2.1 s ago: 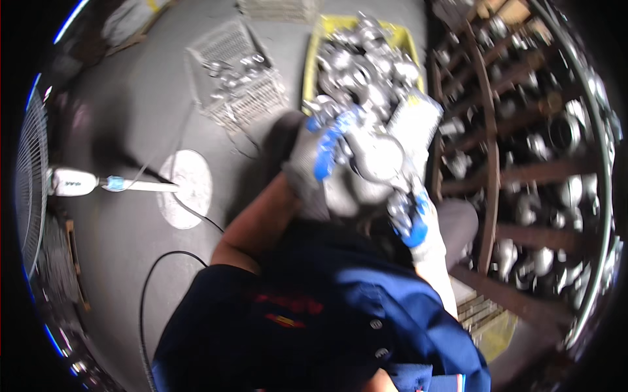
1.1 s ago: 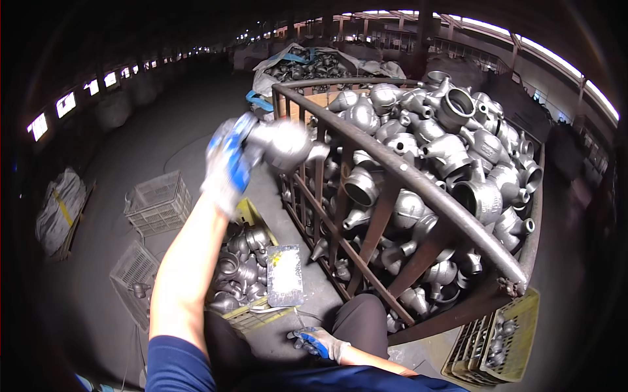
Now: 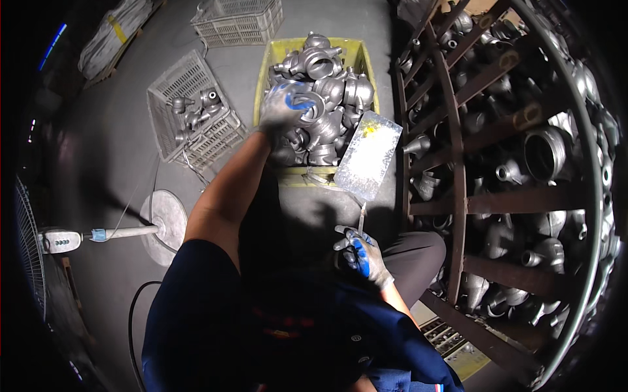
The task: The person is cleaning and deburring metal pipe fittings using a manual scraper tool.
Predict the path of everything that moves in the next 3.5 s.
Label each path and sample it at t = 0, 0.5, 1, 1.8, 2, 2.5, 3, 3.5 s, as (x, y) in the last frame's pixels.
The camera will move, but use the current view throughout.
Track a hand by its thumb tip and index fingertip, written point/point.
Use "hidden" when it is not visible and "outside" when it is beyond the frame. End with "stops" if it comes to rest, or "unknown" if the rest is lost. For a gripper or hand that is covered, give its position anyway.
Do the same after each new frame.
silver metal pipe fitting: (309, 106) (303, 112) (331, 205) (339, 237) (334, 237) (343, 243) (347, 236) (333, 204)
flat metal scraper tool: (362, 219) (366, 216) (398, 186) (397, 197) (388, 196) (390, 181) (399, 184) (419, 213)
left hand: (309, 102)/(302, 88) (300, 119)/(297, 110) (296, 195)/(312, 188) (295, 231)/(325, 218) (311, 220)/(338, 220) (326, 262)/(343, 226) (328, 253)/(352, 221) (311, 187)/(342, 185)
right hand: (351, 235)/(339, 229) (355, 233)/(345, 227) (382, 209)/(371, 195) (383, 208)/(374, 206) (377, 206)/(369, 211) (371, 204)/(367, 206) (381, 197)/(371, 200) (381, 227)/(382, 209)

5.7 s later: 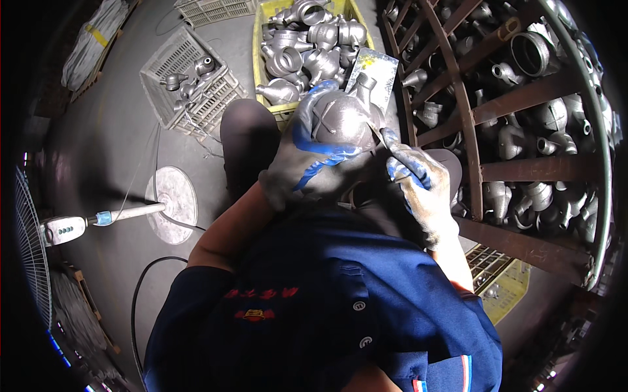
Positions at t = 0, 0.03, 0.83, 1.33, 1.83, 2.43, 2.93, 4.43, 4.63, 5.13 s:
flat metal scraper tool: (380, 138) (380, 138) (370, 141) (376, 142) (373, 143) (369, 141) (369, 142) (369, 150) (370, 149) (366, 145)
left hand: (352, 152)/(333, 92) (353, 152)/(333, 91) (353, 149)/(332, 93) (354, 151)/(323, 88) (354, 152)/(320, 88) (352, 152)/(335, 92) (350, 151)/(316, 91) stops
right hand: (394, 170)/(392, 151) (394, 172)/(391, 152) (385, 173)/(385, 156) (393, 173)/(385, 147) (385, 171)/(381, 148) (386, 172)/(384, 154) stops

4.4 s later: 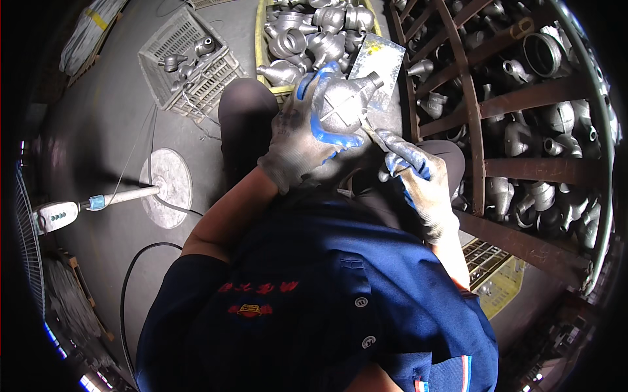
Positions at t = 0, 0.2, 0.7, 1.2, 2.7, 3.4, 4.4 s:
left hand: (356, 140)/(327, 72) (358, 139)/(329, 71) (354, 139)/(325, 74) (357, 141)/(329, 72) (349, 137)/(339, 81) (352, 137)/(348, 86) (358, 140)/(342, 83)

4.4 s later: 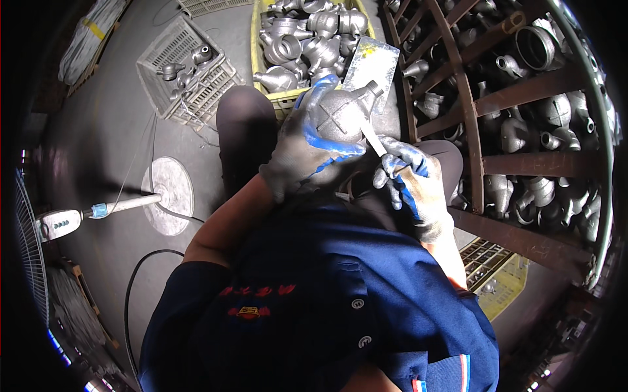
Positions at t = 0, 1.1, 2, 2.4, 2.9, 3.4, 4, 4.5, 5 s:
silver metal pipe fitting: (341, 115) (350, 121) (352, 135) (359, 123) (364, 128) (363, 130) (344, 114) (345, 115) (340, 113)
flat metal scraper tool: (372, 138) (388, 118) (416, 100) (419, 111) (425, 120) (430, 119) (399, 106) (385, 108) (387, 110)
left hand: (353, 144)/(336, 87) (366, 158)/(345, 89) (346, 167)/(360, 100) (369, 154)/(358, 89) (369, 136)/(372, 99) (314, 87)/(327, 76) (315, 95)/(348, 90) (325, 109)/(344, 88) (298, 99)/(330, 83)
right hand: (393, 163)/(380, 150) (365, 122)/(380, 99) (396, 129)/(394, 111) (382, 123)/(386, 110) (386, 127)/(394, 113) (392, 125)/(395, 117) (385, 122)/(377, 113) (363, 122)/(369, 112) (356, 128)/(364, 114)

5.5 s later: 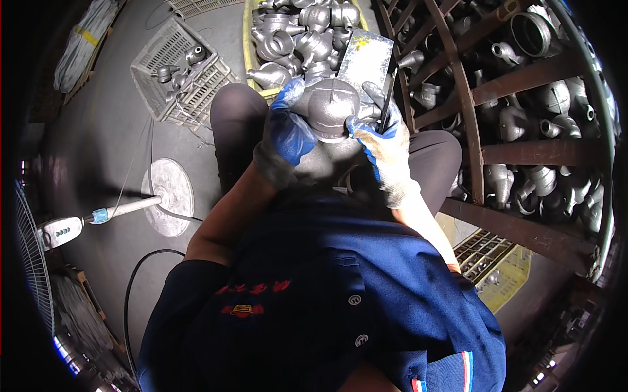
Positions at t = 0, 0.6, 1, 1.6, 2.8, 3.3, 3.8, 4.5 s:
silver metal pipe fitting: (332, 108) (336, 112) (337, 118) (345, 111) (351, 105) (366, 130) (335, 102) (340, 96)
flat metal scraper tool: (388, 99) (387, 96) (386, 97) (401, 97) (404, 93) (425, 83) (401, 111) (417, 117)
left hand: (291, 81)/(332, 80) (310, 93)/(344, 92) (295, 106)/(339, 96) (304, 76)/(346, 82) (294, 102)/(319, 86) (305, 94)/(342, 96) (317, 77)/(354, 77) (306, 70)/(336, 62)
right hand: (351, 126)/(368, 94) (352, 126)/(376, 91) (369, 114)/(370, 105) (389, 113)/(378, 119) (390, 112)/(382, 113) (403, 106)/(394, 101) (387, 132)/(375, 131) (384, 137)/(382, 112)

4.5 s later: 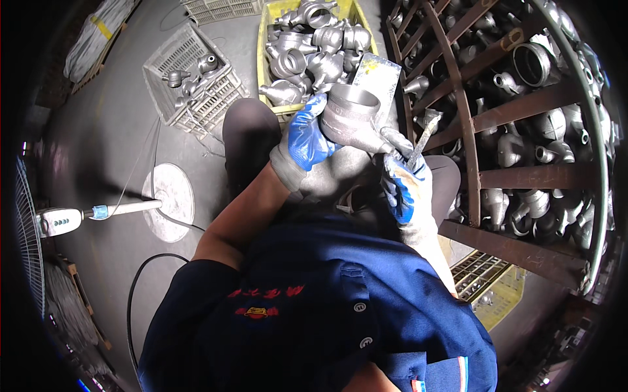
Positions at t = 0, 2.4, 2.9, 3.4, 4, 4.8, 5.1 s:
silver metal pipe fitting: (350, 120) (341, 120) (278, 56) hidden hidden hidden hidden
flat metal scraper tool: (421, 143) (407, 129) (372, 145) (371, 146) (370, 151) (374, 148) (379, 147)
left hand: (320, 92)/(348, 86) (311, 107)/(318, 95) (292, 64)/(289, 46) unknown
right hand: (389, 161)/(389, 137) (399, 144)/(381, 153) (364, 161)/(352, 160) (359, 158)/(349, 155) (362, 164)/(354, 155) (369, 162)/(358, 157) (372, 160)/(363, 154)

